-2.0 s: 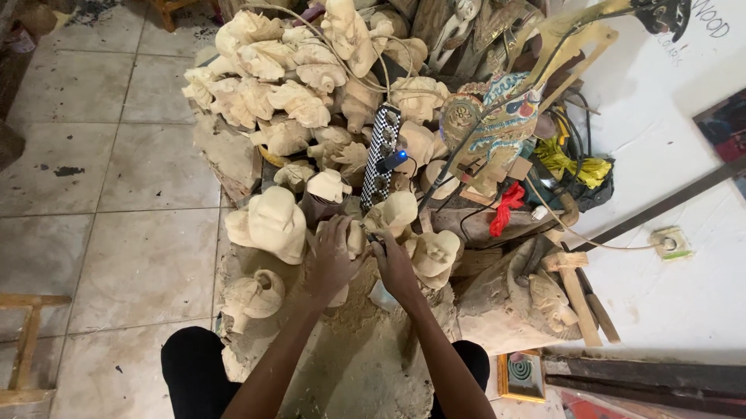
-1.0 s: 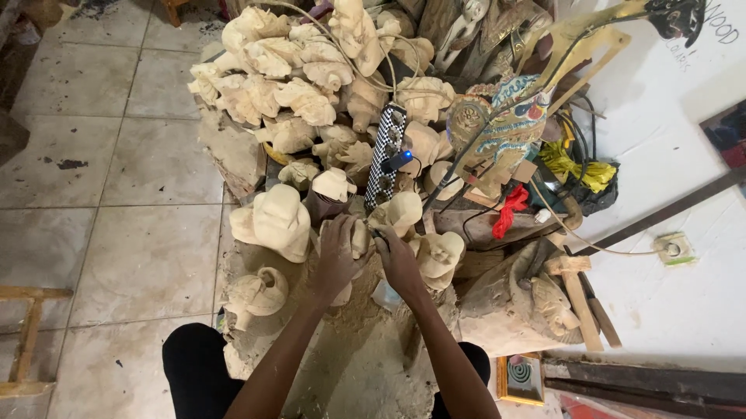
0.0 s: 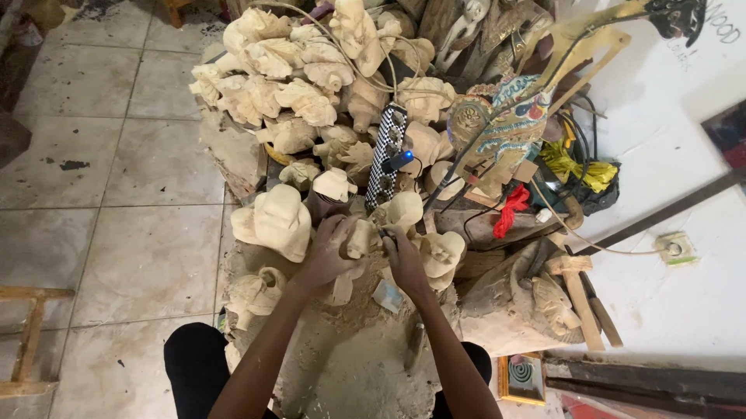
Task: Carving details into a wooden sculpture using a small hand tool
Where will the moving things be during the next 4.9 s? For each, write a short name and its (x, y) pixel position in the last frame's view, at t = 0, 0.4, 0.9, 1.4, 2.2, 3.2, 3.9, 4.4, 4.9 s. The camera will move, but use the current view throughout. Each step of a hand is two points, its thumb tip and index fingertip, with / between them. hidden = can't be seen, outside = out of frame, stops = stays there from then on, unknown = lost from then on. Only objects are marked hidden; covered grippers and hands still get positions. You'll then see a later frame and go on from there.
small dark-handled carving knife: (388, 235) (387, 242) (386, 248) (384, 250) (383, 251) (392, 260) (388, 248) (393, 244) (392, 251)
left hand: (366, 262)/(359, 213) (363, 274)/(362, 228) (361, 271)/(352, 230) (361, 271)/(352, 230) (368, 271)/(353, 230) (360, 269)/(352, 230) (361, 271)/(352, 231) (366, 276)/(357, 234) (370, 278)/(353, 240)
right hand: (384, 238)/(381, 229) (380, 239)/(378, 233) (381, 245)/(381, 238) (379, 247)/(379, 237) (378, 249)/(376, 241) (379, 257)/(381, 253) (379, 243)/(381, 237) stops

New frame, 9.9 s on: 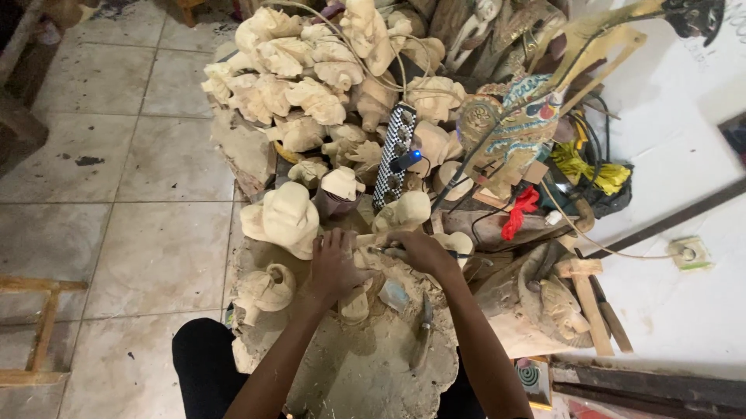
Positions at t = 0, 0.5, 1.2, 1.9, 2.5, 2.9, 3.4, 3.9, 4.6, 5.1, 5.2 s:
small dark-handled carving knife: (394, 246) (392, 247) (392, 244) (396, 248) (405, 256) (394, 246) (388, 251) (388, 248) (394, 249) stops
right hand: (386, 251)/(386, 244) (381, 254)/(382, 250) (380, 250)/(379, 244) (391, 254)/(389, 250) (393, 262)/(396, 260) (381, 245)/(382, 242) (375, 246)/(378, 244) (378, 242)/(380, 241) (385, 245)/(386, 243) stops

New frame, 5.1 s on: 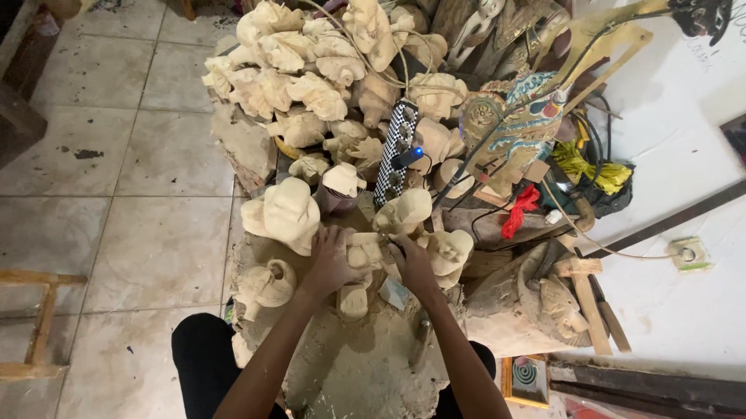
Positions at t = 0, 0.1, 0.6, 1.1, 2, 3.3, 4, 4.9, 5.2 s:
small dark-handled carving knife: (397, 247) (397, 248) (392, 250) (397, 247) (397, 252) (383, 263) (385, 263) (389, 259) (391, 267)
left hand: (368, 274)/(354, 234) (367, 275)/(354, 235) (368, 274)/(354, 235) (368, 273)/(355, 234) (366, 275)/(355, 234) (372, 280)/(360, 238) (373, 279)/(354, 234) (369, 276)/(349, 225) (351, 254)/(337, 234)
right hand: (390, 244)/(390, 241) (390, 246)/(391, 241) (385, 247)/(384, 244) (386, 249)/(389, 246) (389, 260)/(387, 252) (380, 266)/(381, 266) (379, 262)/(381, 262) (382, 261)/(382, 257) (384, 269)/(384, 265)

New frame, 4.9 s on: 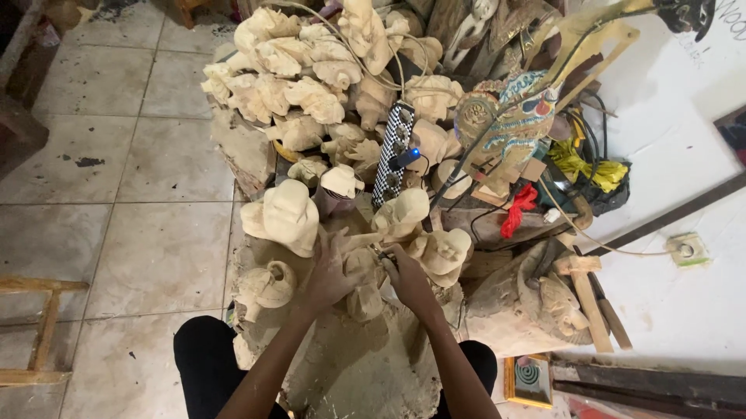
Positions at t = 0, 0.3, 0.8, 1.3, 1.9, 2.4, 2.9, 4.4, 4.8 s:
pale wooden puppet head carving: (360, 267) (361, 268) (364, 261) (369, 240) (371, 239) stops
left hand: (369, 274)/(347, 224) (350, 253)/(336, 234) (355, 242)/(340, 232) (363, 241)/(357, 230) (366, 235)/(354, 230) (363, 234)/(356, 231) (363, 235)/(357, 231) (371, 234)/(365, 230) (370, 232)/(364, 230)

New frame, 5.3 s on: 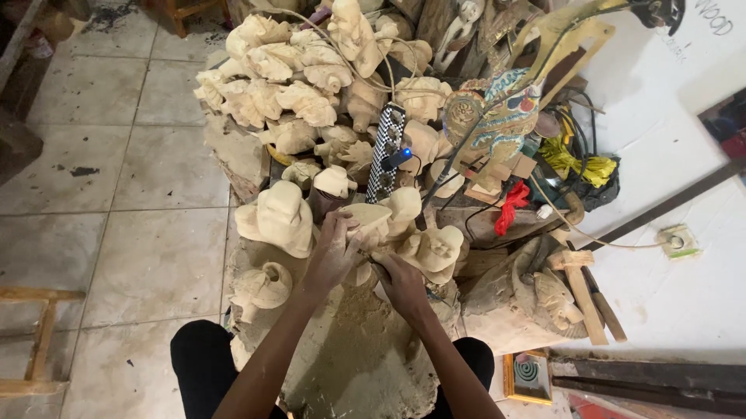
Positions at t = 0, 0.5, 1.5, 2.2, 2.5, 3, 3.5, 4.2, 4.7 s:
pale wooden puppet head carving: (366, 235) (364, 232) (359, 229) (359, 228) (358, 228) (357, 227) (357, 228) (354, 231) (351, 231)
small dark-handled carving knife: (379, 268) (383, 264) (380, 270) (378, 271) (382, 267) (390, 268) (390, 268) (397, 260) (385, 262)
left hand: (360, 232)/(354, 230) (360, 233)/(355, 229) (364, 234)/(367, 215) (369, 233)/(358, 208) (369, 233)/(362, 209) (368, 234)/(365, 210) (370, 235)/(364, 206) (372, 250)/(362, 212) (363, 234)/(364, 213)
right hand: (373, 263)/(372, 258) (378, 264)/(375, 256) (373, 268)/(372, 263) (372, 267)/(370, 262) (376, 262)/(374, 260) (382, 263)/(382, 257) (382, 261)/(381, 252) (393, 256)/(393, 246) (376, 253)/(376, 249)

